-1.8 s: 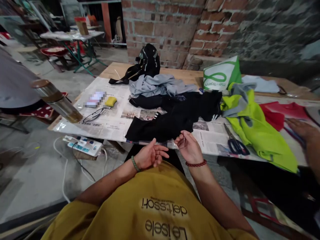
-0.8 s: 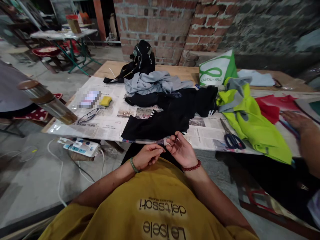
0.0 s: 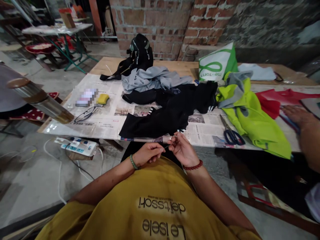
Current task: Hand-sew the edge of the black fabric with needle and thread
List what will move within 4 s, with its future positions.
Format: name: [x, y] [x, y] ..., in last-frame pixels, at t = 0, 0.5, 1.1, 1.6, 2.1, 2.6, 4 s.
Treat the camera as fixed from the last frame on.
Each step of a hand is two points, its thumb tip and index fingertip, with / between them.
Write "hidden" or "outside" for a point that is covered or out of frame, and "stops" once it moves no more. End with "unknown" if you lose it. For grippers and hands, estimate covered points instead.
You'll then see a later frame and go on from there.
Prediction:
sewing needle with thread: [173, 137] [174, 136] [187, 131] [231, 131] [170, 140] [166, 142] [248, 137]
left hand: [163, 149]/[164, 152] [164, 148]/[165, 151] [164, 149]/[164, 151] [160, 146]/[159, 148] [160, 145]/[160, 146] [162, 146]/[161, 147] [153, 152]/[153, 156]
right hand: [177, 134]/[175, 134] [178, 134]/[177, 134] [190, 130]/[189, 128] [237, 131]/[237, 128] [174, 140]/[171, 138] [168, 142]/[166, 141] [250, 137]/[249, 137]

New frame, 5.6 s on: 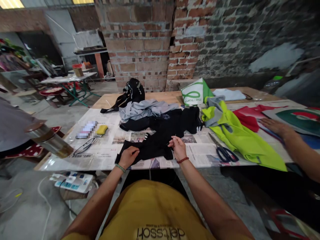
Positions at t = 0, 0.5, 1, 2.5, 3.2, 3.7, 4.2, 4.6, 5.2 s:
sewing needle with thread: [174, 137] [174, 136] [174, 136] [174, 137] [158, 152] [159, 152] [159, 152] [158, 151] [157, 150]
left hand: [138, 150]/[139, 150] [146, 152]/[145, 147] [157, 151]/[157, 148] [156, 151]/[157, 151] [154, 150]/[156, 149] [153, 150]/[155, 149] [153, 150]/[155, 148] [153, 150]/[155, 150] [154, 152]/[157, 149]
right hand: [173, 137]/[172, 136] [174, 138]/[172, 137] [173, 138]/[171, 137] [173, 138]/[171, 136] [160, 154]/[157, 152] [161, 155]/[159, 153] [161, 155]/[159, 153] [159, 154]/[159, 153] [159, 153]/[157, 150]

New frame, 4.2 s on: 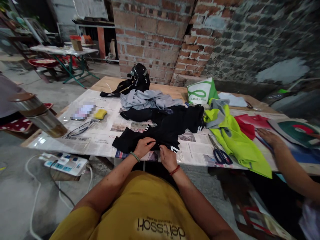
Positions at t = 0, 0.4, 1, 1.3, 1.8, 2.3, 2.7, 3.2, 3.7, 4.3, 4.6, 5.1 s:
sewing needle with thread: [159, 145] [158, 144] [158, 143] [159, 144] [160, 140] [158, 142] [159, 141] [158, 142] [159, 141] [158, 140] [162, 134] [161, 131]
right hand: [161, 149]/[159, 147] [159, 148]/[158, 146] [160, 147]/[157, 144] [159, 146]/[158, 145] [162, 141]/[160, 138] [159, 143]/[157, 142] [162, 141]/[160, 141] [158, 141]/[159, 141] [160, 138]/[162, 139] [159, 138]/[160, 138] [162, 133]/[162, 134] [161, 132]/[163, 129]

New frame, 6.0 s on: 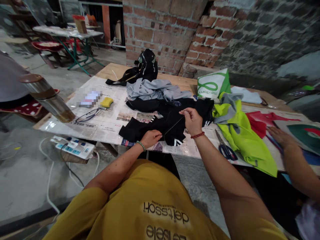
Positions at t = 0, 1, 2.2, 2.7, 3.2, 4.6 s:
sewing needle with thread: [181, 113] [202, 94] [163, 132] stops
right hand: [185, 111]/[183, 111] [207, 90]/[206, 89] [167, 131]/[161, 131] [166, 131]/[161, 132] [165, 130]/[162, 131] [164, 132]/[164, 134]

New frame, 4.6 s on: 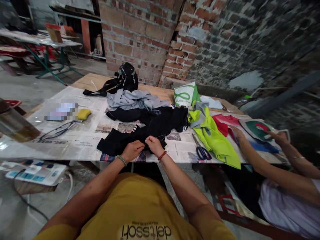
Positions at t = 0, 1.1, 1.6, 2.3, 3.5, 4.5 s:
sewing needle with thread: [146, 142] [144, 143] [144, 142] [144, 143] [144, 150] [144, 144]
right hand: [145, 141]/[146, 143] [145, 142]/[145, 144] [144, 140]/[146, 143] [144, 141]/[145, 144] [145, 150]/[145, 156] [145, 145]/[143, 145]

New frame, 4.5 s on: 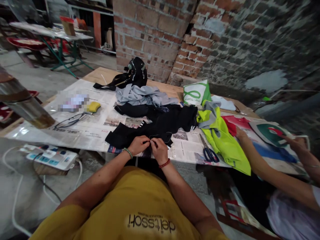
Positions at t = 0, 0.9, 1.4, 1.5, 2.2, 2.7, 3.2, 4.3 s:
right hand: [152, 141]/[150, 140] [153, 141]/[153, 140] [155, 141]/[154, 140] [155, 141]/[154, 140] [156, 138]/[156, 138] [152, 140]/[152, 140] [158, 131]/[160, 132] unknown

